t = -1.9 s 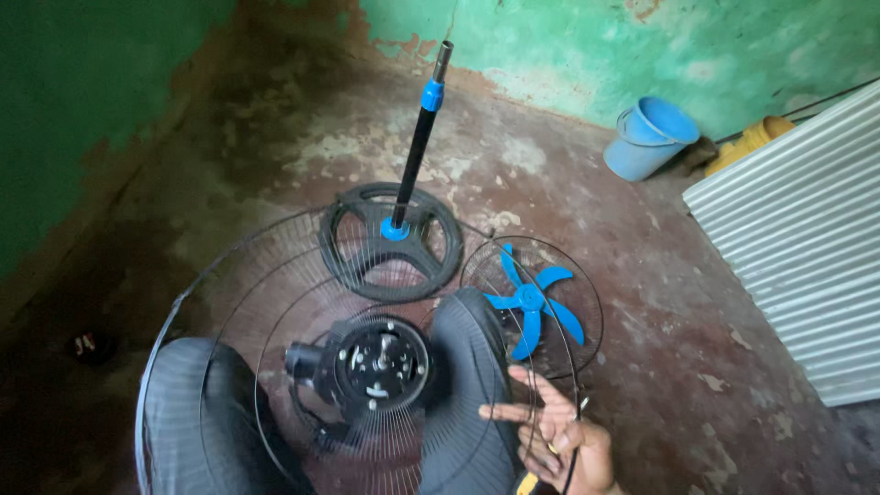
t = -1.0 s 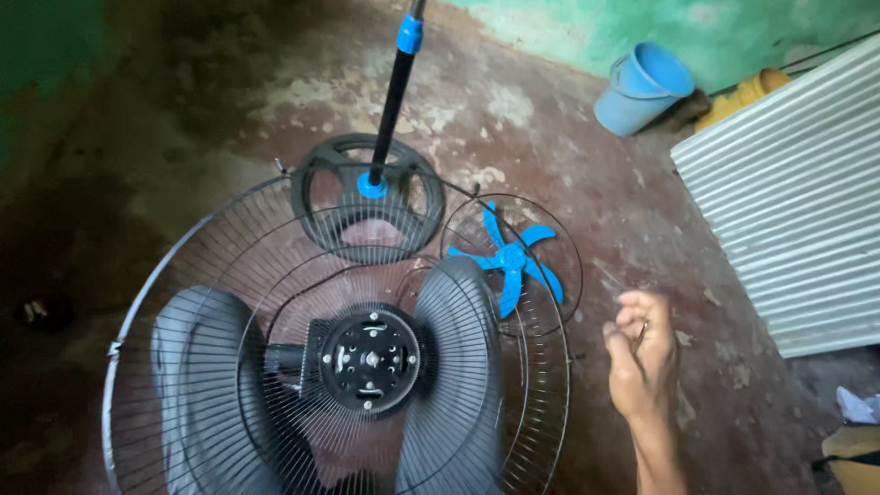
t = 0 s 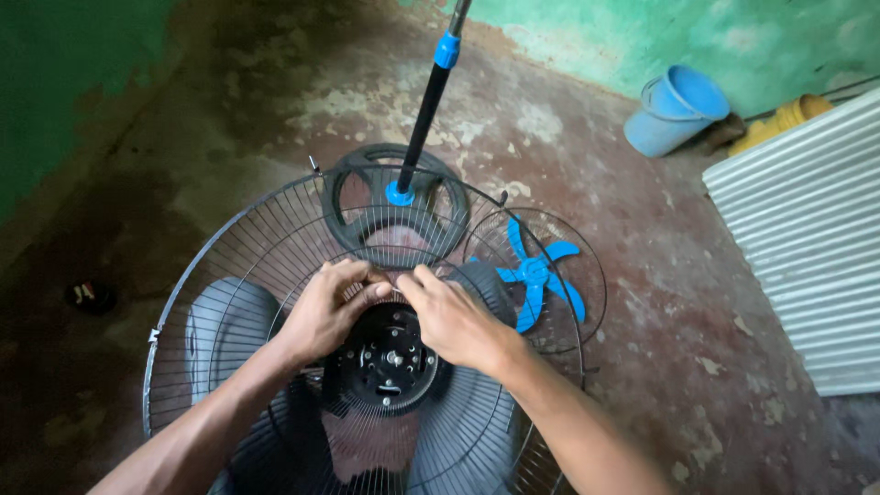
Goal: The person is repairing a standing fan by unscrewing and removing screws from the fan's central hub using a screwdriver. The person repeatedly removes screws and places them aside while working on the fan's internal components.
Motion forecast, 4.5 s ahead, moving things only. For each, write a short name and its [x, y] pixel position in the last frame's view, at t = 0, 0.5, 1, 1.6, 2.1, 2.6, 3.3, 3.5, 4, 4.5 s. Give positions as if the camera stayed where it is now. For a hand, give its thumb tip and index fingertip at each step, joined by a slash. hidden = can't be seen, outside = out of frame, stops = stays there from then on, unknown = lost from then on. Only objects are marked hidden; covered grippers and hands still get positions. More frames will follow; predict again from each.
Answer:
gray and yellow screwdriver: [517, 326] [441, 313] [458, 277] [455, 277] [450, 297] [449, 301] [423, 309] [418, 306] hidden hidden
left hand: [388, 288]/[382, 288] [384, 293]/[382, 296] [386, 296]/[383, 298] [400, 324]/[397, 311] [373, 315]/[387, 269] stops
right hand: [425, 306]/[405, 284] [436, 329]/[413, 298] [462, 276]/[466, 259] [455, 277]/[480, 233] [441, 302]/[465, 257] [437, 311]/[458, 267] [409, 321]/[423, 272] [408, 325]/[413, 274] [419, 310]/[406, 301] [421, 279]/[423, 326]

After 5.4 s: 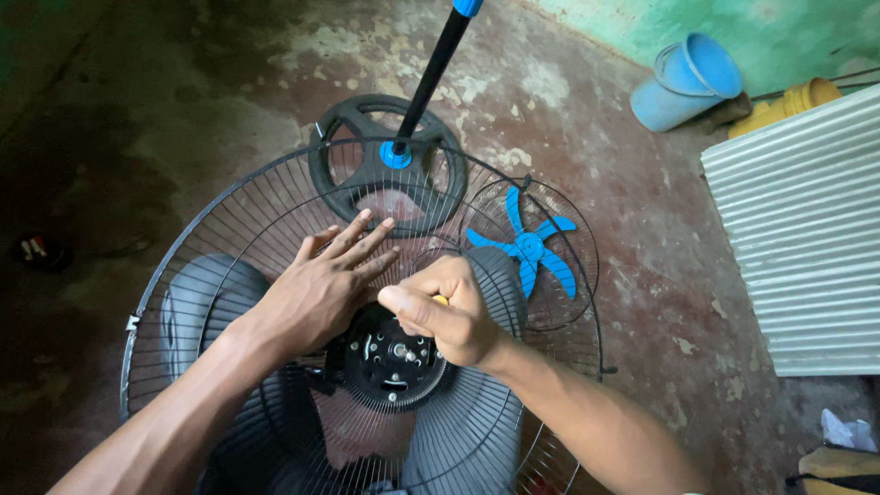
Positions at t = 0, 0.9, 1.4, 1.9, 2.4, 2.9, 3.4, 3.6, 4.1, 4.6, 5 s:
gray and yellow screwdriver: [437, 301] [437, 283] [430, 289] [429, 294] [425, 293] [431, 285] [435, 286] [429, 287] [430, 285] [437, 272] [440, 285]
left hand: [373, 296]/[393, 247] [400, 315]/[403, 297] [393, 316]/[406, 293] [390, 319]/[400, 298] [397, 316]/[403, 297] [383, 312]/[409, 274] [374, 317]/[410, 268] [374, 314]/[414, 260] [345, 265]/[370, 217] [173, 253]/[183, 256] [172, 274]/[188, 272]
right hand: [395, 297]/[439, 332] [392, 289]/[427, 267] [409, 298]/[416, 279] [395, 310]/[400, 255] [408, 309]/[434, 280] [425, 293]/[442, 277] [453, 290]/[445, 263] [423, 296]/[436, 270] [442, 284]/[441, 263] [457, 266]/[457, 245] [462, 287]/[462, 272]

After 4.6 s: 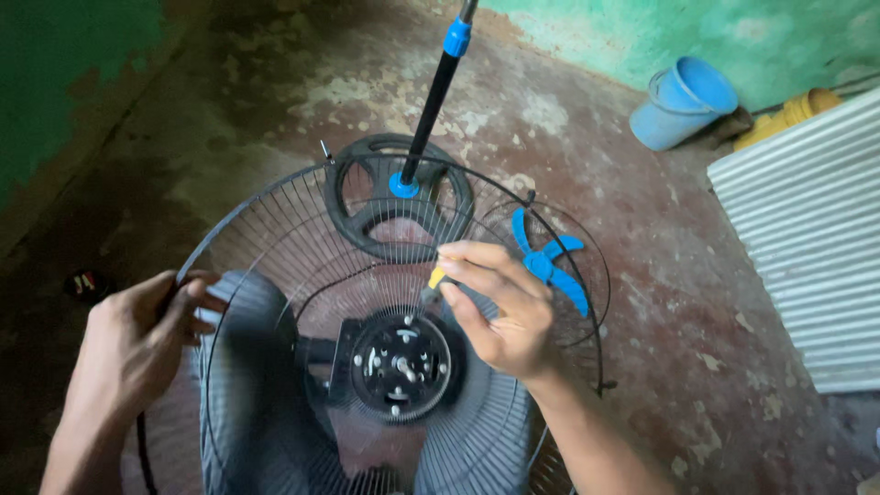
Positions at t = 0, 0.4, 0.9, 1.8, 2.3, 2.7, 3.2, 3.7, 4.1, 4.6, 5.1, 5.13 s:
gray and yellow screwdriver: [433, 289] [436, 301] [426, 304] [437, 307] [436, 303] [437, 302] [428, 308] [423, 301] [425, 305] [436, 306] [429, 313] [428, 314]
left hand: [199, 284]/[209, 287] [199, 303]/[213, 301] [291, 306]/[286, 254] [415, 326]/[422, 317] [410, 324]/[414, 317] [417, 331]/[414, 310] [399, 329]/[406, 317] stops
right hand: [452, 283]/[449, 263] [457, 303]/[455, 287] [437, 308]/[432, 295] [444, 315]/[436, 294] [452, 316]/[451, 309] [440, 309]/[440, 287] [442, 321]/[439, 300] [421, 310]/[420, 287] [433, 304]/[430, 295] [420, 320]/[423, 284] [439, 320]/[426, 300] [437, 324]/[426, 304]

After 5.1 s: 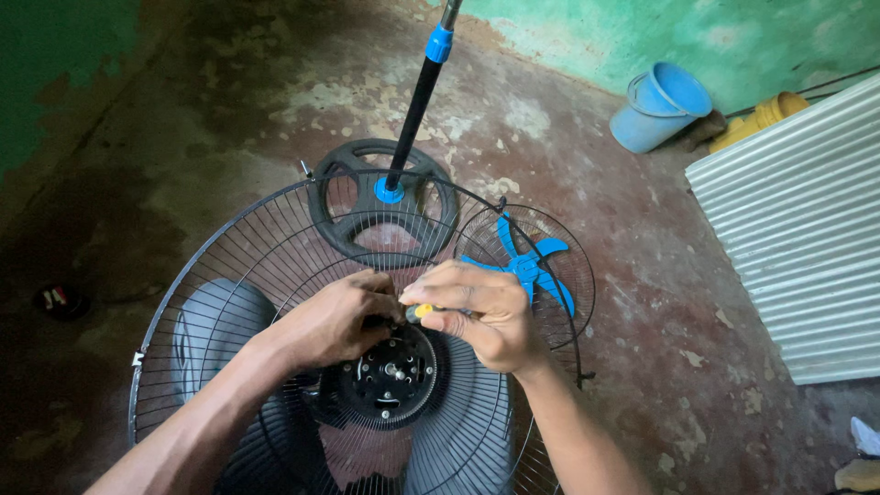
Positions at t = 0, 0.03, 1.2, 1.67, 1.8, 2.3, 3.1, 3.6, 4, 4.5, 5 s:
right hand: [427, 320]/[414, 301] [425, 325]/[414, 304] [404, 341]/[400, 293] [411, 323]/[414, 283] [413, 335]/[411, 295] [412, 334]/[415, 298] [410, 341]/[398, 294] [410, 340]/[410, 303] [423, 308]/[412, 286] [426, 313]/[411, 286] [427, 314]/[411, 292]

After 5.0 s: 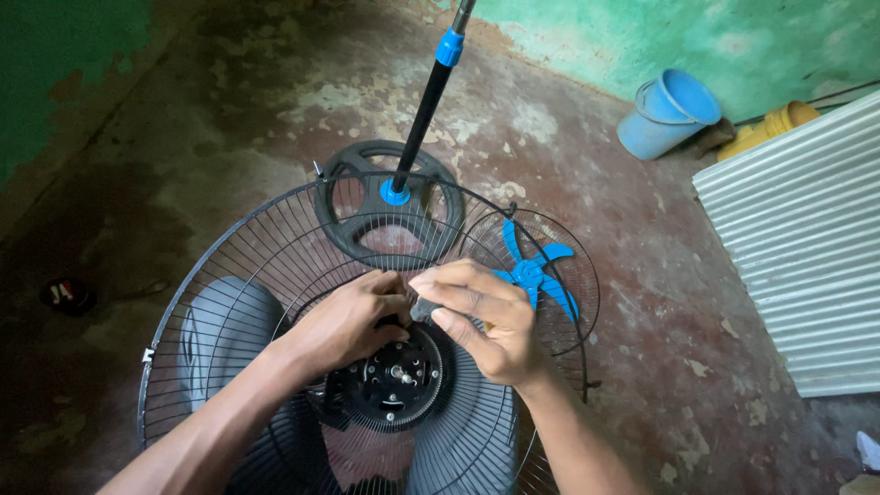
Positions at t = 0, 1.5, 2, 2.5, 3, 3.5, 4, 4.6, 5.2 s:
gray and yellow screwdriver: [424, 308] [444, 316] [470, 281] [447, 268] [438, 281] [446, 273] [460, 254] [453, 251] [420, 281]
small silver screw: hidden hidden hidden [381, 251] [379, 245] [378, 247] [356, 245] hidden hidden
left hand: [400, 340]/[406, 321] [399, 337]/[406, 324] [403, 315]/[403, 306] [376, 258]/[381, 247] [366, 242]/[380, 236] [368, 247]/[380, 246] [347, 237]/[362, 255] [354, 256]/[388, 236] [390, 265]/[412, 236]
right hand: [437, 313]/[423, 291] [445, 331]/[445, 295] [499, 279]/[484, 265] [462, 285]/[455, 259] [451, 305]/[440, 274] [456, 290]/[450, 265] [473, 269]/[469, 244] [462, 268]/[454, 235] [394, 287]/[407, 277]

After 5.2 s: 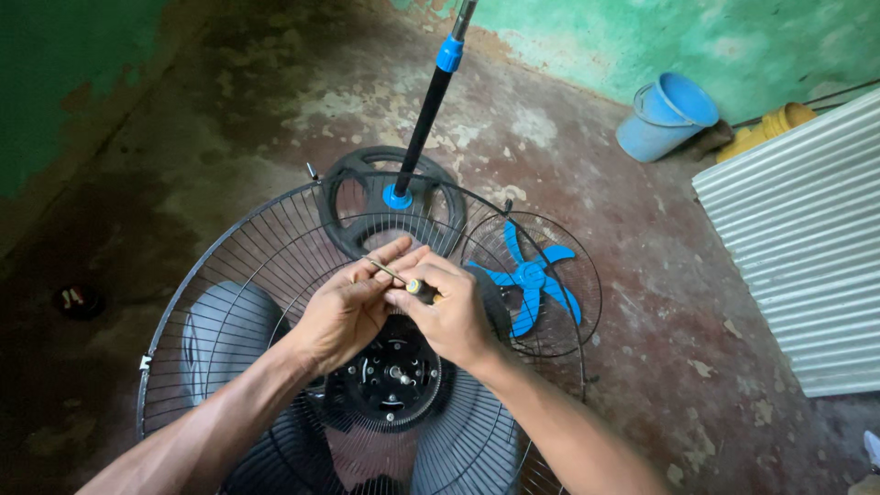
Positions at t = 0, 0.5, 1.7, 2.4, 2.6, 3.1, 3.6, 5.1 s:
black fan motor with wire rear grille: [393, 373] [393, 373] [351, 294] [229, 303] [226, 312] [251, 310] [274, 317] [300, 318]
gray and yellow screwdriver: [415, 287] [413, 295] [571, 273] [516, 238] [495, 245] [448, 290] [447, 324] [468, 303]
left hand: [387, 272]/[408, 242] [382, 272]/[400, 243] [353, 307]/[362, 296] [222, 303]/[237, 296] [217, 313]/[233, 303] [251, 314]/[254, 312] [270, 331]/[282, 324] [304, 331]/[308, 327]
right hand: [390, 294]/[403, 284] [402, 295]/[404, 283] [537, 271]/[536, 262] [490, 247]/[491, 244] [471, 255]/[471, 248] [447, 267]/[449, 263] [435, 308]/[436, 305] [456, 289]/[456, 296]

